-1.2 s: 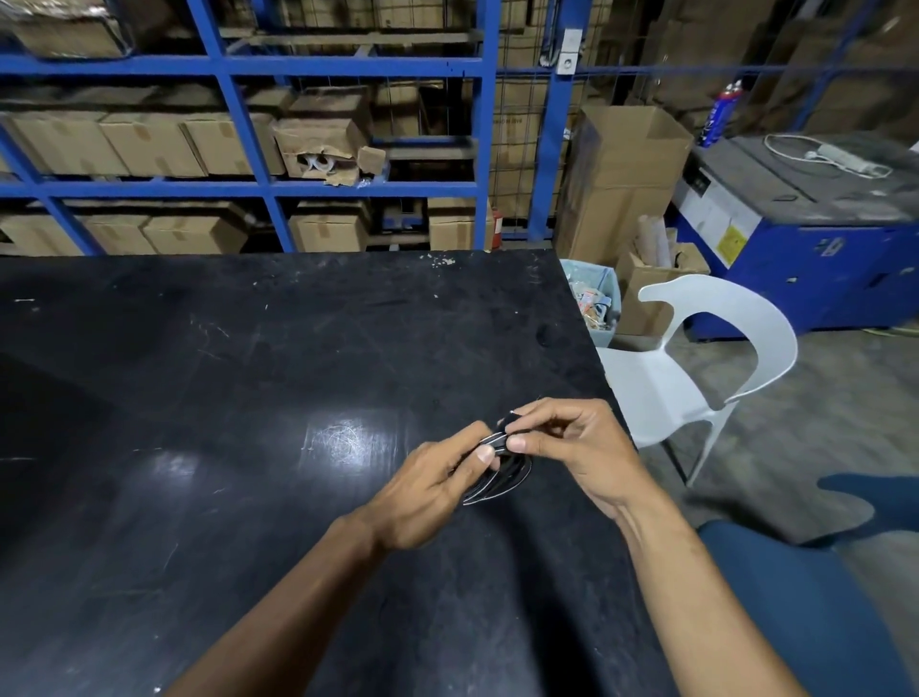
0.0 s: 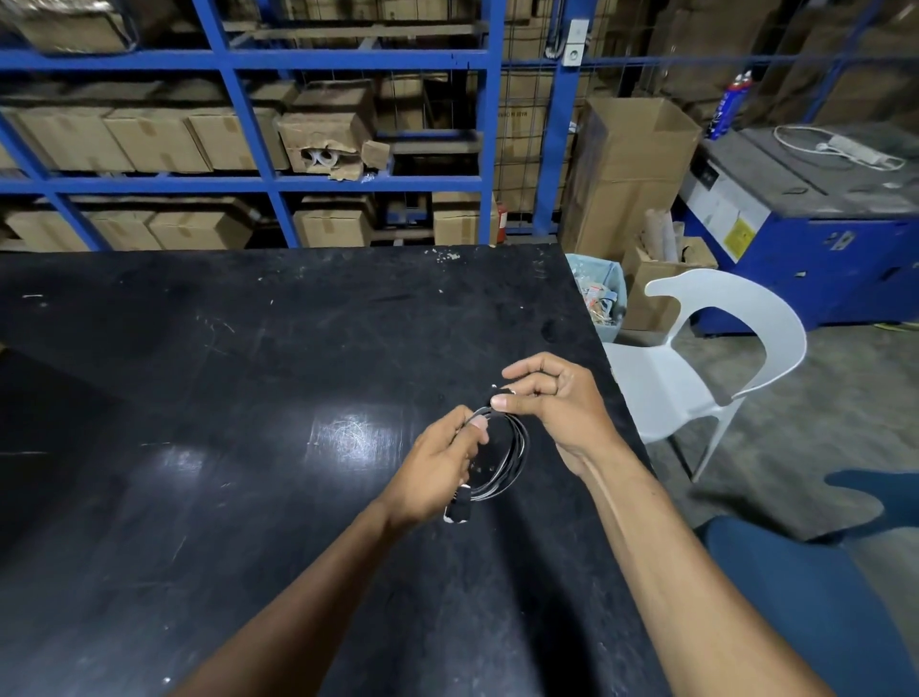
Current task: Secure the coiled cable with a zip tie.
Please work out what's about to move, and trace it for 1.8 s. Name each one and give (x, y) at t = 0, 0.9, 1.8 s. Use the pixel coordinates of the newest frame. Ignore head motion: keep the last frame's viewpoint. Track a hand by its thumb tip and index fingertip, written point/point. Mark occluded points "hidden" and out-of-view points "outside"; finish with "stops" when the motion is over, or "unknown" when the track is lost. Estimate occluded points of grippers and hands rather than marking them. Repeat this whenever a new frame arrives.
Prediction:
coiled black cable with clips: (488, 456) (474, 434) (462, 475)
left hand: (487, 418)/(480, 446) (448, 427)/(452, 419) (442, 485)/(445, 471)
right hand: (492, 404)/(504, 378) (492, 428)/(497, 425) (493, 481)/(491, 470)

